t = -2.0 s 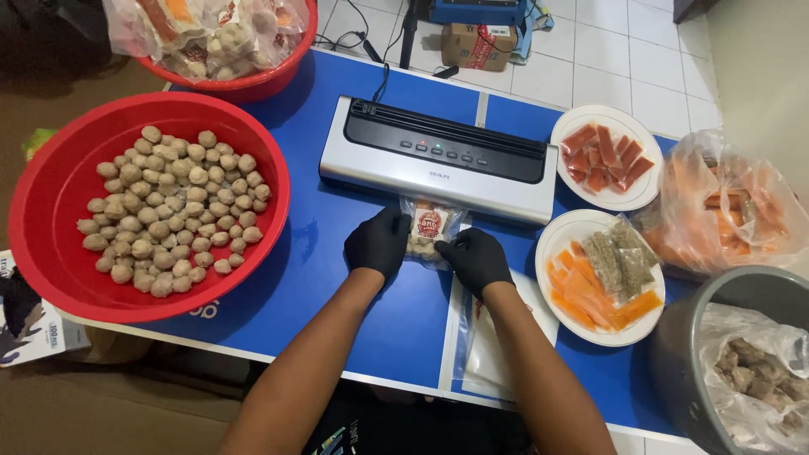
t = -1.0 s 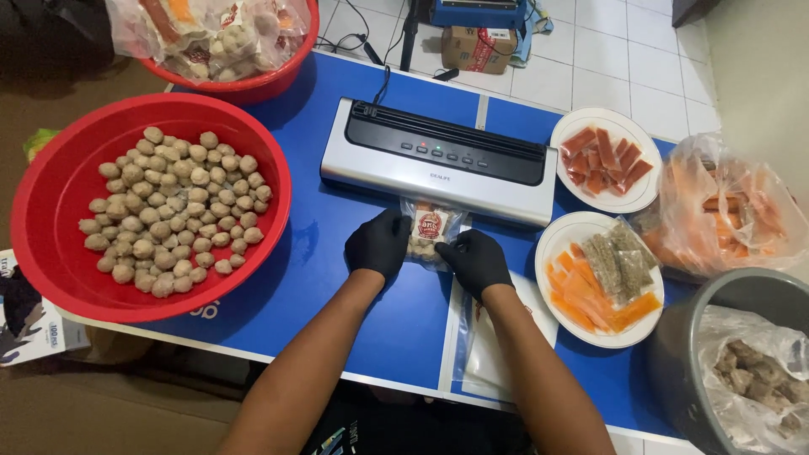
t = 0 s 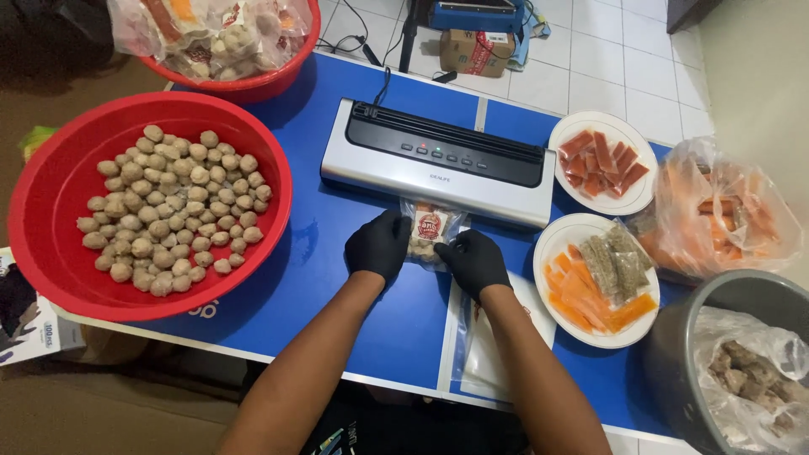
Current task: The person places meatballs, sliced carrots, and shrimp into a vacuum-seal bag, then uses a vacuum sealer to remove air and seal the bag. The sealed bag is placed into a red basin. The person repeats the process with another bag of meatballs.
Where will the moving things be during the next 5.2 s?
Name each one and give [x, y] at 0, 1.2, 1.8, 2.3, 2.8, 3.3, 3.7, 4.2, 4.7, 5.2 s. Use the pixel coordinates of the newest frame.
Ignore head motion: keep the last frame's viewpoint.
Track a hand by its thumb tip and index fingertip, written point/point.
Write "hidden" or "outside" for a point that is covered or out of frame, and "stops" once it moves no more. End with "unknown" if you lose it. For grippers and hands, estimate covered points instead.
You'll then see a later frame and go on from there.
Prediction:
left hand: [408, 220]/[402, 221] [417, 238]/[403, 238] [417, 239]/[403, 237] [417, 238]/[402, 238] [418, 239]/[404, 236] [419, 237]/[403, 235] [420, 237]/[403, 236] [419, 238]/[403, 235] [397, 202]/[390, 173] [411, 181]/[399, 147]

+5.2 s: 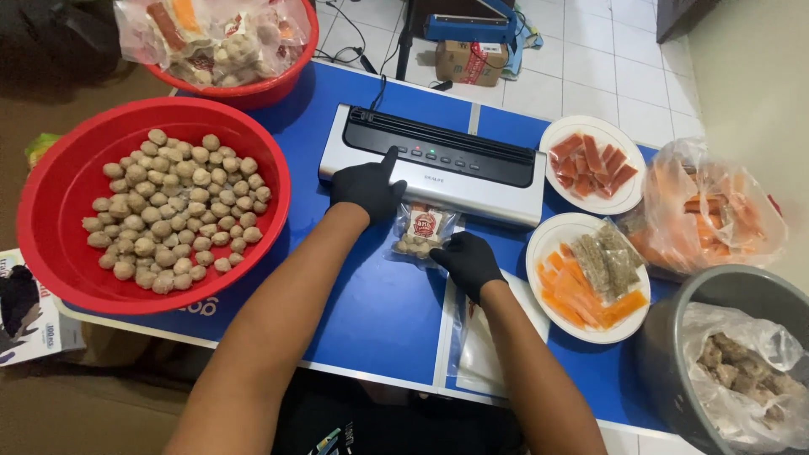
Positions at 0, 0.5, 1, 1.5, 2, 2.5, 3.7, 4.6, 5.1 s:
left hand: [405, 180]/[394, 148] [404, 181]/[400, 146] [403, 181]/[400, 148] [403, 181]/[400, 147] [404, 181]/[399, 146] [405, 181]/[400, 145] [343, 165]/[322, 167] [349, 168]/[322, 162] [396, 206]/[374, 205]
right hand: [424, 251]/[443, 245] [424, 252]/[444, 244] [424, 252]/[443, 244] [424, 252]/[442, 246] [423, 253]/[444, 244] [423, 252]/[443, 244] [517, 208]/[531, 226] [519, 209]/[527, 221] [552, 192]/[559, 208]

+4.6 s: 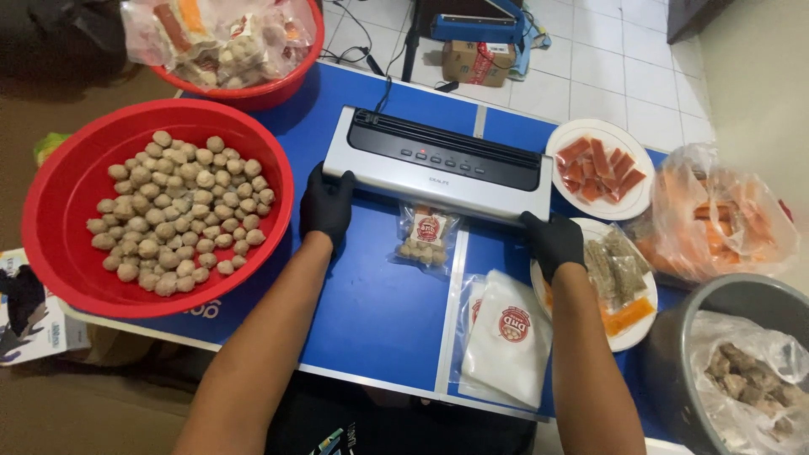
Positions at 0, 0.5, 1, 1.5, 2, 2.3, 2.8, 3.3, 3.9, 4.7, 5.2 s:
filled vacuum bag with meatballs and sachets: [427, 234] [427, 234] [434, 234] [389, 298] [208, 74] [211, 46] [200, 49] [204, 52] stops
silver and black vacuum sealer lid: [440, 163] [441, 162] [446, 142] [442, 161] stops
left hand: [353, 171]/[326, 165] [400, 211]/[377, 208] [423, 221]/[409, 224] [364, 276]/[363, 290] [172, 73]/[172, 96] [168, 33]/[154, 36] [222, 74]/[195, 68] [219, 87]/[208, 70] [228, 94]/[211, 61] [354, 303]/[359, 296] [368, 326]/[372, 314]
right hand: [523, 213]/[532, 226] [557, 198]/[564, 214] [579, 170]/[575, 194] [546, 211]/[546, 226] [542, 216]/[534, 223] [541, 217]/[533, 225] [537, 219]/[531, 227] [536, 221]/[530, 229] [543, 218]/[547, 216] [592, 260]/[590, 249] [483, 375]/[505, 325]

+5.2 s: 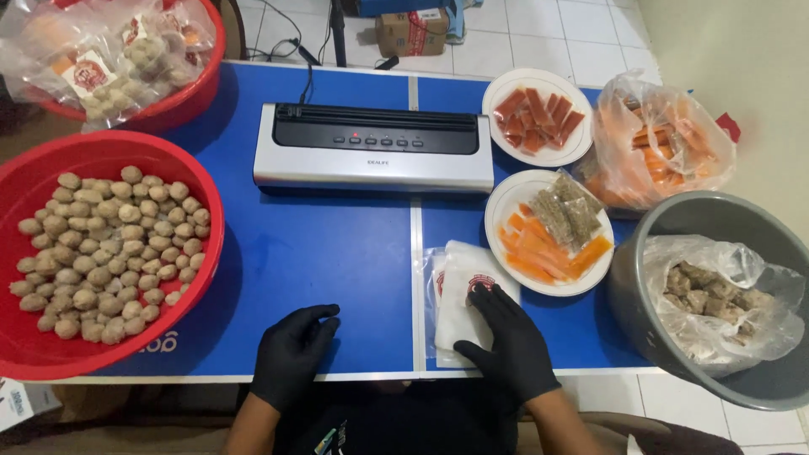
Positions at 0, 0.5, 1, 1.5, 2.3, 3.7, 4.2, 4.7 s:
clear plastic bag with red logo label: [478, 301] [479, 302] [507, 281] [414, 372] [401, 307] [362, 270] [328, 315] [294, 324]
left hand: [333, 324]/[337, 311] [338, 328]/[343, 313] [344, 329]/[349, 313] [420, 390]/[425, 332] [399, 316]/[389, 305] [277, 334]/[258, 296] [308, 336]/[321, 298] [250, 320]/[280, 267]
right hand: [458, 346]/[471, 292] [467, 362]/[464, 320] [524, 306]/[525, 292] [434, 374]/[402, 357] [454, 343]/[450, 308] [393, 326]/[412, 251] [366, 336]/[368, 301] [354, 338]/[367, 359]

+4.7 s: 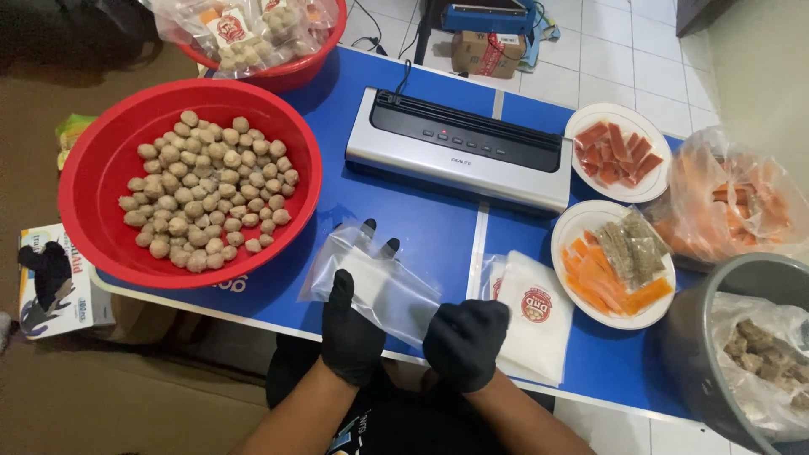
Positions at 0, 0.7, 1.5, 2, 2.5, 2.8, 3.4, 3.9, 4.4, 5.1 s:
clear plastic bag with red logo label: [373, 286] [348, 275] [133, 214] [133, 221] [146, 221] [147, 220] [140, 223] [136, 219] [154, 210] [172, 205]
handful of beige meatballs: hidden hidden hidden hidden hidden hidden [262, 164] [261, 163] [232, 188] [212, 186]
left hand: [342, 270]/[368, 232] [333, 259]/[344, 230] [27, 206]/[97, 183] [34, 189]/[94, 177] [38, 190]/[108, 181] [49, 194]/[115, 183] [30, 186]/[103, 184] [36, 194]/[96, 179] [68, 202]/[125, 172] [120, 195]/[159, 173]
right hand: [427, 312]/[434, 334] [379, 312]/[388, 277] [242, 247]/[241, 220] [240, 233]/[236, 211] [244, 220]/[239, 200] [243, 213]/[237, 193] [260, 124]/[240, 141] [251, 170]/[244, 141] [216, 199]/[216, 169] [199, 203]/[190, 162]

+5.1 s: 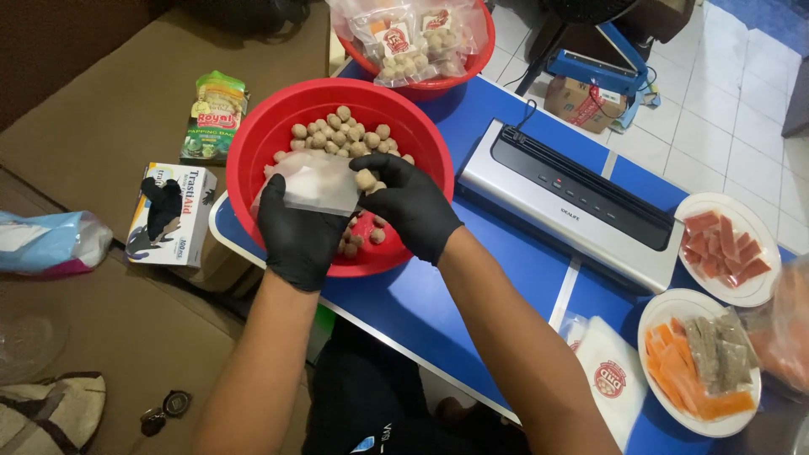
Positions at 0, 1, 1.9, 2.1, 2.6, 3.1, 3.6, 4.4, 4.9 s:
clear plastic bag with red logo label: [310, 185] [320, 179] [319, 177] [317, 175] [310, 166] [307, 168] [301, 169] [299, 169] [308, 169]
handful of beige meatballs: [365, 182] [396, 185] [327, 173] [328, 174] [317, 169] [313, 169] stops
handful of beige meatballs: hidden hidden hidden hidden hidden hidden hidden [373, 184] [357, 178]
left hand: [278, 165]/[305, 152] [294, 158]/[322, 152] [288, 158]/[319, 150] [289, 161]/[317, 150] [303, 164]/[314, 157] [303, 175]/[306, 171] [303, 172]/[303, 163] [291, 164]/[298, 158] [295, 159]/[314, 150]
right hand: [354, 195]/[352, 155] [375, 196]/[383, 158] [366, 200]/[374, 179] [364, 194]/[364, 179] [366, 203]/[366, 191] [348, 226]/[350, 225] [348, 224]/[352, 224] [370, 179]/[372, 161] [368, 167]/[366, 160]

